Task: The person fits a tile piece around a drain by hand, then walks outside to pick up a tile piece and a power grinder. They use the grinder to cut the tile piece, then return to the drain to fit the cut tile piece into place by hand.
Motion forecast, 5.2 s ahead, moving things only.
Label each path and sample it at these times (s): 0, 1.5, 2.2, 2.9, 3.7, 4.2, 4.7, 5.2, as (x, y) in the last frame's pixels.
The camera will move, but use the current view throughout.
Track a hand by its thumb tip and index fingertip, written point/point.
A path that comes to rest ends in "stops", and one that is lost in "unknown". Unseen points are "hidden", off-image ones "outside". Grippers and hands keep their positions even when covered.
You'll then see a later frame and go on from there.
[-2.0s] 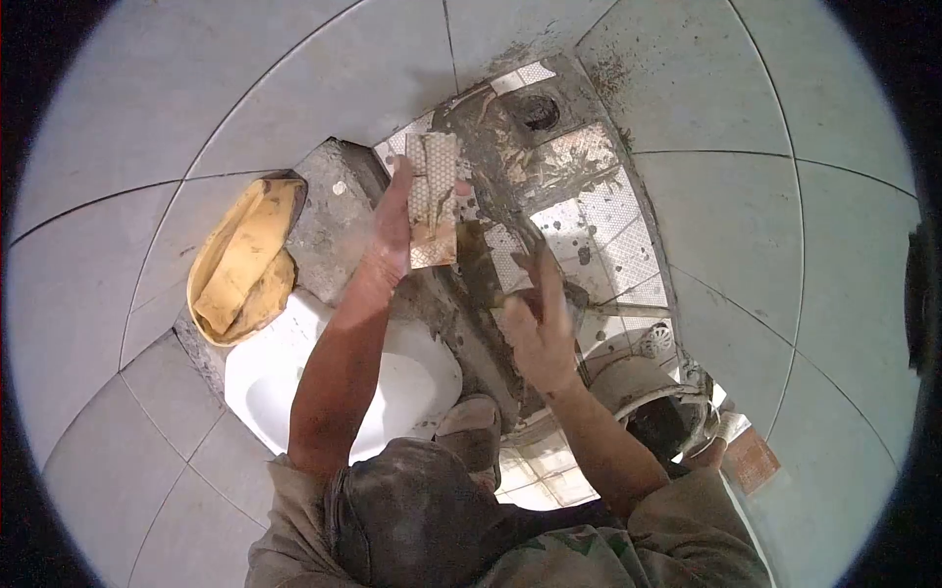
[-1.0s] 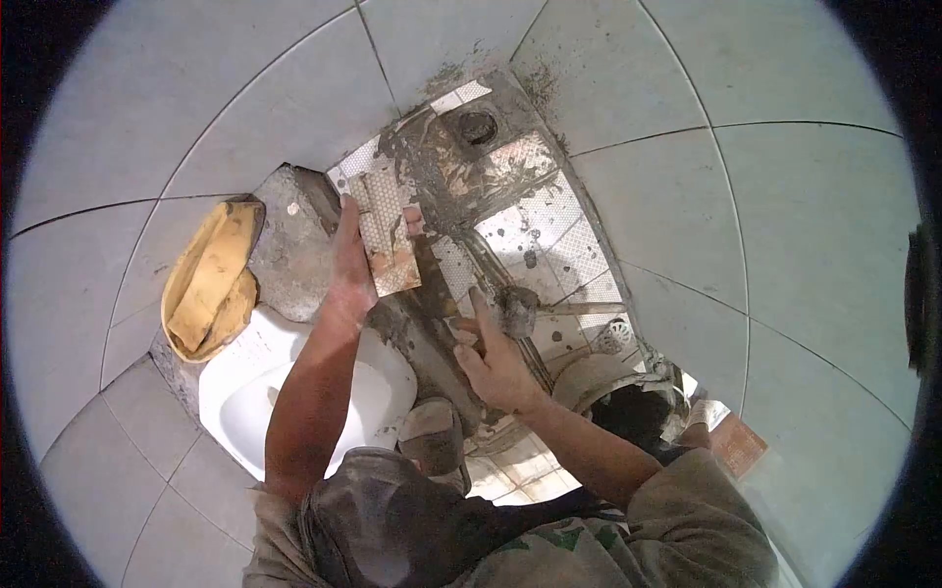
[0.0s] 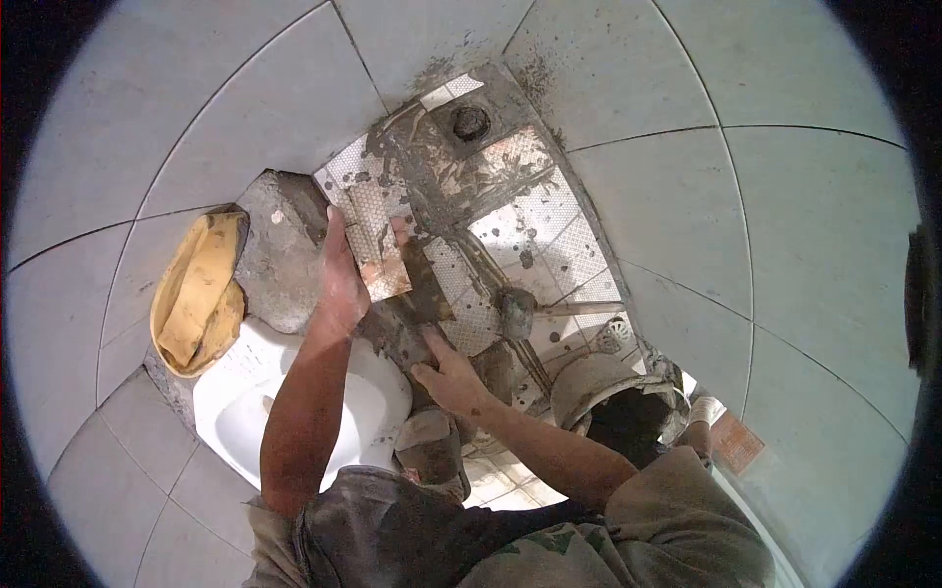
cut patterned tile piece: (377, 241) (374, 235) (419, 228) (505, 99) (494, 89) (495, 90) (500, 96) (500, 96)
left hand: (333, 211)/(381, 207) (340, 208)/(379, 203) (387, 200)/(414, 194) (354, 213)/(338, 208) stops
right hand: (417, 368)/(423, 331) (419, 350)/(431, 311) (431, 281)/(471, 227) (515, 136)/(538, 117) (510, 124)/(526, 107) (506, 128)/(525, 104) (530, 127)/(542, 120) (543, 136)/(551, 131)

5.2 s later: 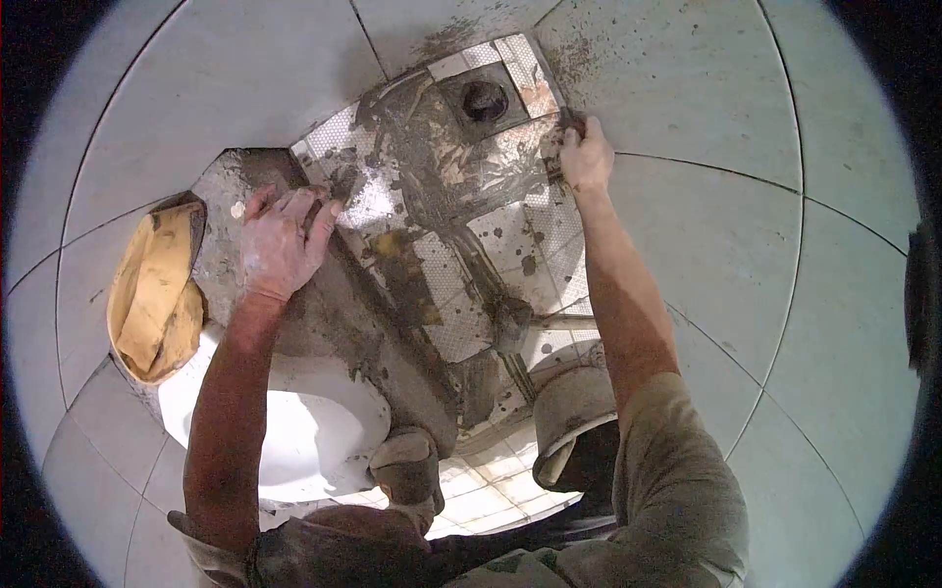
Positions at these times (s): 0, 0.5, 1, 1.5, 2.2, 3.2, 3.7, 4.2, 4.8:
left hand: (332, 209)/(316, 203) (331, 207)/(312, 209) (332, 208)/(314, 203) (332, 205)/(314, 201) (331, 205)/(315, 203) (329, 202)/(311, 202) (329, 201)/(314, 199) (325, 201)/(314, 194) (235, 405)/(230, 363)
right hand: (571, 130)/(580, 126) (523, 105)/(548, 94) (527, 105)/(551, 90) (524, 110)/(551, 90) (526, 114)/(557, 99) (529, 100)/(562, 101) (530, 125)/(561, 113) (510, 269)/(524, 252) (659, 496)/(667, 463)

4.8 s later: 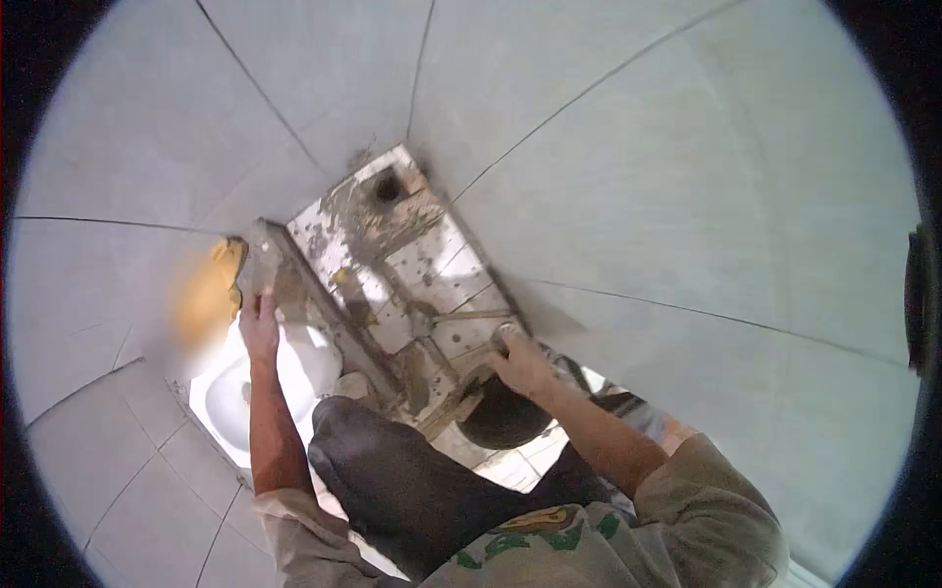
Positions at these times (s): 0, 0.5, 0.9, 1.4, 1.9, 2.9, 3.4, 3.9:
left hand: (267, 292)/(265, 288) (256, 259)/(274, 273) (273, 96)/(273, 126) (307, 308)/(301, 359) (608, 524)/(578, 529) (697, 367)/(686, 366) (694, 326)/(686, 324) (719, 302)/(715, 299)
right hand: (488, 357)/(494, 340) (740, 518)/(739, 459) (820, 536)/(817, 518) (768, 444)/(762, 440) (769, 426)/(759, 424) (700, 302)/(700, 287) (681, 293)/(679, 291) (688, 300)/(685, 297)

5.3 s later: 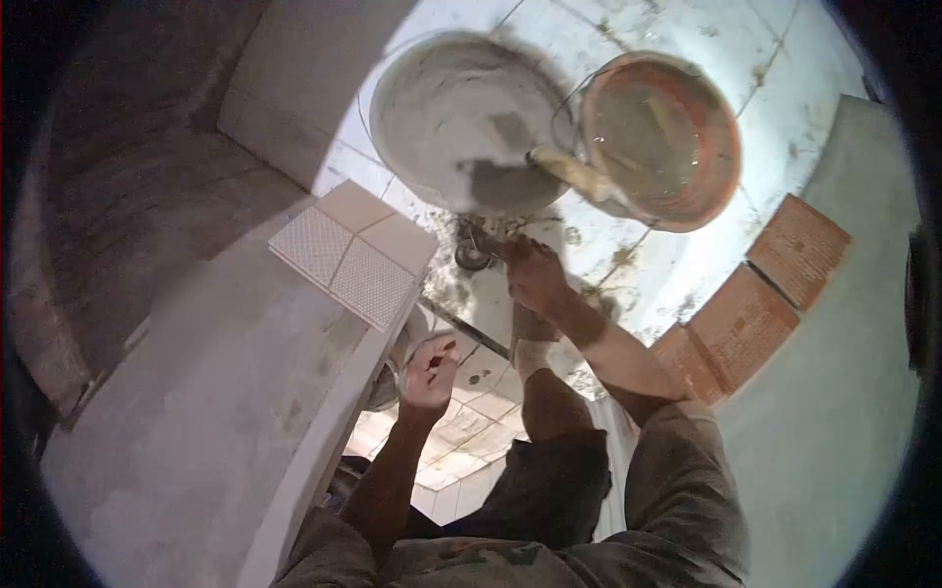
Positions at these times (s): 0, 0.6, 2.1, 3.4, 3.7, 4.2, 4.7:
square metal drain frame: (475, 244) (664, 349) (222, 363) (216, 219) (221, 216) (217, 219) (228, 211)
left hand: (453, 355)/(450, 341) outside/(357, 555) (187, 320)/(197, 312) (193, 278)/(194, 279) stops
right hand: (514, 274)/(509, 244) (732, 321)/(746, 292) (235, 359)/(238, 353) (244, 209)/(242, 211) (249, 210)/(250, 207) (247, 208)/(246, 209) (257, 202)/(264, 205)

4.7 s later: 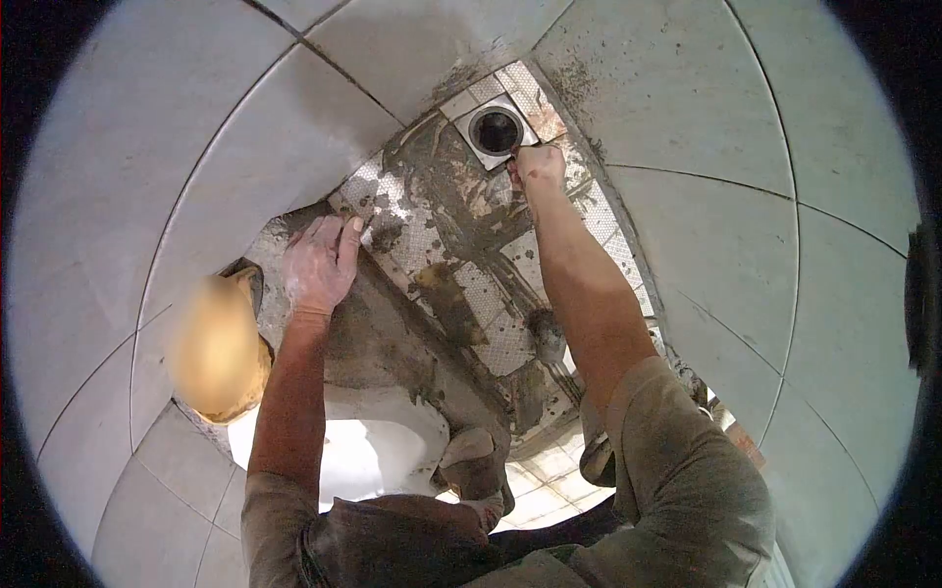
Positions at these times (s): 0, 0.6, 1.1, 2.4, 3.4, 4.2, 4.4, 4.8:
cut patterned tile piece: (531, 101) (531, 101) (531, 101) (526, 89) stops
square metal drain frame: (496, 131) (500, 130) (550, 224) (576, 258) stops
right hand: (516, 150)/(518, 162) (517, 141)/(514, 150) (571, 232)/(572, 237) (520, 111)/(520, 96) (509, 115)/(513, 98) (516, 121)/(523, 98) (516, 113)/(523, 93) (510, 103)/(512, 77)

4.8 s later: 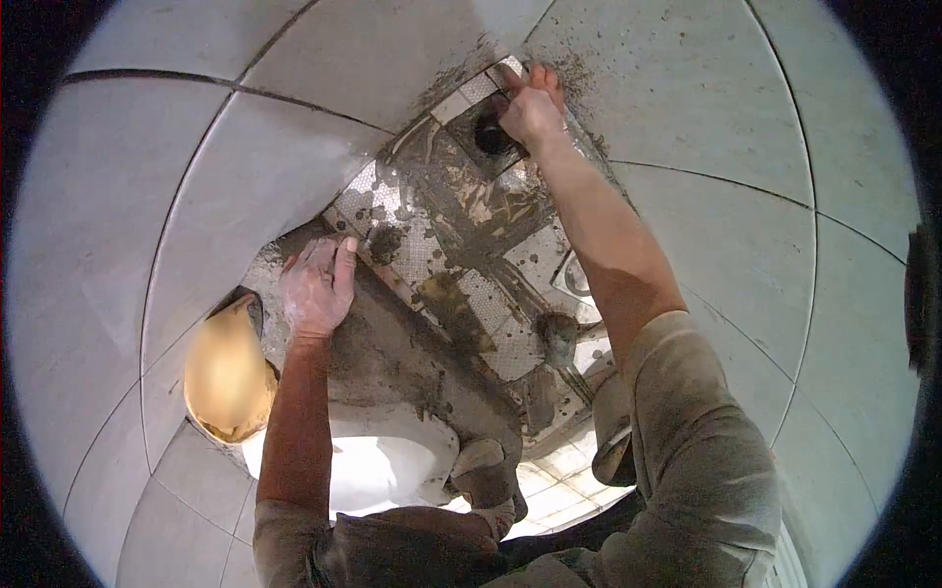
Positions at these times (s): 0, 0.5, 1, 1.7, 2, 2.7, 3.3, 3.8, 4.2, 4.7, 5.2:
cut patterned tile piece: (517, 79) (520, 83) (523, 84) (516, 84) (529, 99) (518, 81) (520, 84) (520, 79) (534, 95) (639, 333) hidden
left hand: (348, 245)/(340, 247) (348, 244)/(341, 246) (349, 242)/(339, 253) (347, 243)/(336, 256) (347, 245)/(336, 257) (349, 244)/(340, 251) (347, 243)/(338, 252) (344, 244)/(340, 249) (346, 244)/(338, 248) (405, 294)/(411, 272) unknown
right hand: (504, 102)/(505, 74) (516, 120)/(515, 88) (498, 129)/(500, 105) (493, 115)/(484, 102) (508, 167)/(490, 151) (512, 118)/(510, 88) (520, 119)/(525, 98) (528, 116)/(534, 95) (544, 140)/(548, 131) (670, 343)/(652, 318) unknown

